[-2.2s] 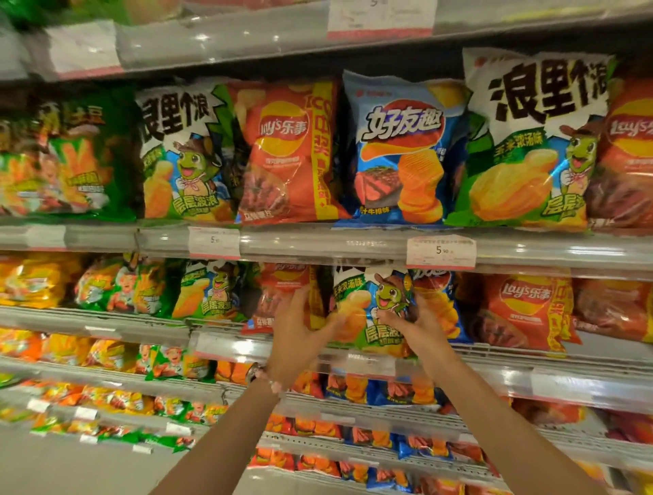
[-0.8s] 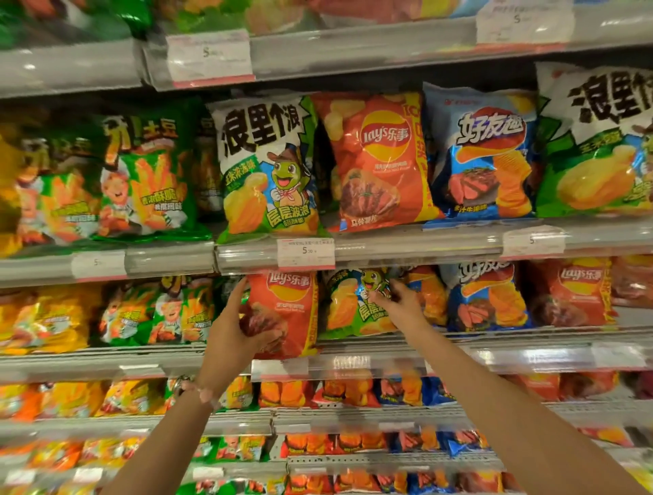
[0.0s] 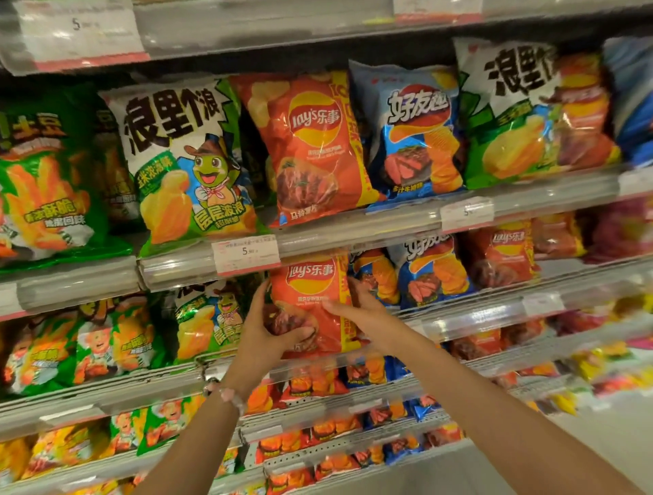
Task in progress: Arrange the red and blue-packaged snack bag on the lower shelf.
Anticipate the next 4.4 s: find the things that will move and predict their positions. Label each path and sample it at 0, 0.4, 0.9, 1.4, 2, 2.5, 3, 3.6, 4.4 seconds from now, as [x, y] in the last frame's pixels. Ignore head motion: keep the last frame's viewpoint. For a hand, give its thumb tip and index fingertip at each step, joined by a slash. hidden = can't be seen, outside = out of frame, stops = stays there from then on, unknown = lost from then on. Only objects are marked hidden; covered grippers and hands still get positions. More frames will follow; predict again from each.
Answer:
red Lay's chip bag: [311, 304] [411, 299] [556, 277] [635, 229] [583, 237] [595, 236] stops
blue chip bag: [633, 97] [633, 97] [633, 97] [633, 97] [633, 97] [633, 97] [633, 97] [640, 111] [646, 105]
left hand: [312, 330]/[276, 277] [405, 307]/[386, 279] [559, 294]/[516, 269] [548, 294]/[524, 234] [521, 295]/[526, 234] [545, 275]/[540, 226] outside/[647, 135] [597, 181]/[624, 95] [617, 135]/[603, 87]
right hand: [322, 300]/[335, 276] [421, 305]/[428, 280] [557, 275]/[550, 260] [625, 221]/[628, 213] [577, 234]/[570, 230] [594, 230]/[589, 226] outside outside outside

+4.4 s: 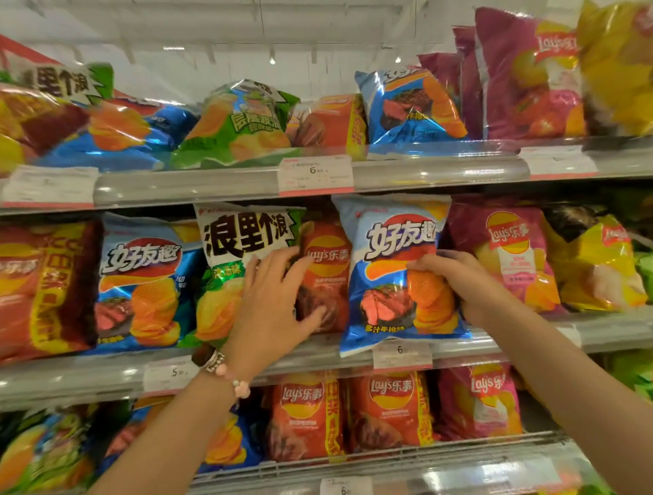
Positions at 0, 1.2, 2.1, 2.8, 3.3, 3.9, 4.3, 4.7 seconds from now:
blue chip bag: [400, 270] [368, 273] [279, 275] [264, 273] [283, 267] stops
green and white frog snack bag: [240, 263] [250, 270] [112, 293] [105, 296] [131, 310] [163, 308] [162, 309] [159, 303]
red Lay's chip bag: [39, 289] [39, 289] [39, 289] [39, 289] [39, 289] [48, 284] [55, 286] [27, 280]
left hand: [324, 306]/[308, 257] [249, 275]/[213, 264] [49, 300]/[26, 283] outside/[39, 287] [2, 324]/[60, 316] [57, 334]/outside [36, 338]/outside outside
right hand: [405, 266]/[406, 257] [366, 269]/[380, 256] [258, 257]/[277, 250] [207, 279]/[234, 246] [57, 321]/[133, 277] [106, 321]/[160, 279] [114, 325]/[157, 282] [97, 317]/[150, 279]

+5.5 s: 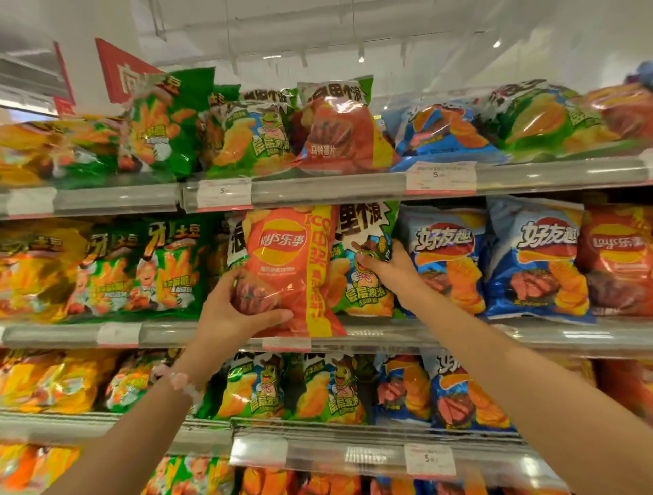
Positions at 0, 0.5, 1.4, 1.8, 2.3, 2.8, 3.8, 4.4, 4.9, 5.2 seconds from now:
green and white frog snack bag: [364, 260] [370, 263] [344, 258] stops
red Lay's chip bag: [289, 272] [299, 277] [531, 288] outside outside outside outside outside outside outside
left hand: [290, 315]/[253, 269] [302, 324]/[276, 277] [531, 300]/[501, 270] outside/[651, 264] outside outside outside/[631, 257] outside outside outside
right hand: [355, 254]/[375, 241] [363, 260]/[387, 251] [541, 289]/[567, 264] outside outside outside outside outside outside outside

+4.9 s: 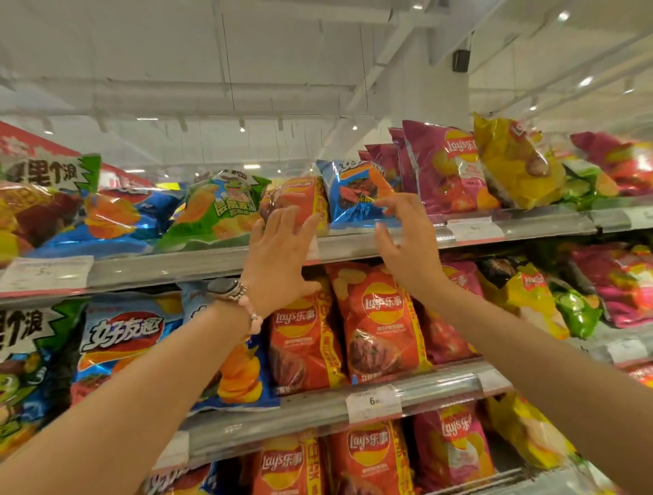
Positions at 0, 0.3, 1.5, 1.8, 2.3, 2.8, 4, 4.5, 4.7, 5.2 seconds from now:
blue chip bag: [357, 194] [354, 193] [344, 160] [336, 161] [328, 156] [225, 164] [215, 207] stops
green and white frog snack bag: [216, 211] [216, 211] [229, 202] [229, 201] [212, 151] [103, 140] outside [10, 173] [7, 170] [24, 152]
red Lay's chip bag: [31, 216] [31, 216] [31, 216] [31, 216] [31, 216] [31, 216] [31, 216] [7, 219] [15, 218] outside
left hand: [321, 283]/[316, 215] [317, 267]/[302, 223] [259, 218]/[218, 177] [257, 218]/[212, 185] [242, 179]/[191, 139] [135, 175]/[74, 116] outside outside outside outside
right hand: [377, 224]/[374, 205] [340, 196]/[382, 162] [339, 180]/[363, 159] [333, 184]/[357, 161] [316, 180]/[347, 156] [209, 187]/[242, 164] outside/[52, 151] outside/[79, 154] outside/[73, 151] outside/[99, 135]

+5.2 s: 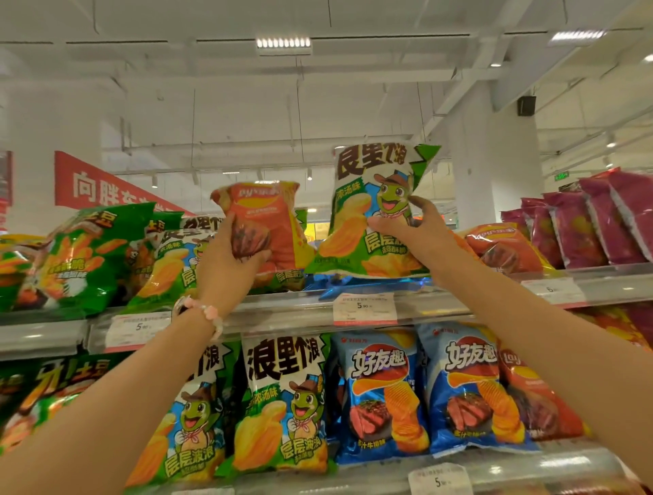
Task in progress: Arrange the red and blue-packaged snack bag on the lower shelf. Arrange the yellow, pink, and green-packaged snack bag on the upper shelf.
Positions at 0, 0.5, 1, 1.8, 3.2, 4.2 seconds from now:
green and white frog snack bag: [375, 211] [312, 219] [287, 269] [298, 261] hidden hidden
red Lay's chip bag: [262, 227] [210, 206] [234, 213] [427, 223] [577, 236] [616, 237]
left hand: [270, 251]/[233, 211] [212, 236]/[166, 194] [233, 246]/[194, 200] [433, 246]/[374, 217] [584, 257]/[553, 232] [630, 239]/[591, 215]
right hand: [369, 217]/[403, 196] [301, 220]/[336, 207] [286, 254]/[297, 267] [440, 228]/[437, 221] [617, 238]/[622, 210] outside

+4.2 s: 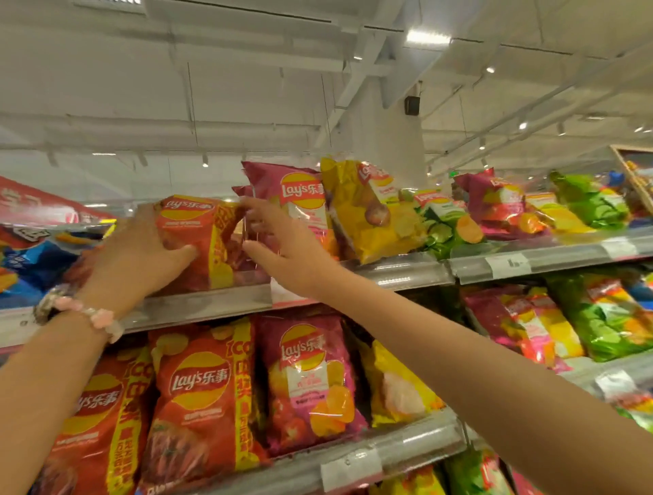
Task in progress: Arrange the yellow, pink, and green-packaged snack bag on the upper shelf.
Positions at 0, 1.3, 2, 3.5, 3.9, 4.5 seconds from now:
red Lay's chip bag: [194, 243] [213, 235] stops
yellow Lay's chip bag: [372, 209] [395, 168] [453, 179] [375, 159] [340, 169] [391, 181]
pink Lay's chip bag: [497, 206] [497, 206] [500, 206] [426, 177] [394, 207] [430, 212]
left hand: [195, 246]/[163, 215] [419, 184]/[373, 162] [472, 188]/[443, 175] [401, 172]/[364, 158] [361, 180]/[328, 165] [408, 196]/[381, 178]
right hand: [245, 241]/[242, 198] [428, 193]/[431, 174] [501, 235]/[506, 190] [428, 212]/[417, 191] [387, 238]/[375, 215] [456, 171]/[435, 168]

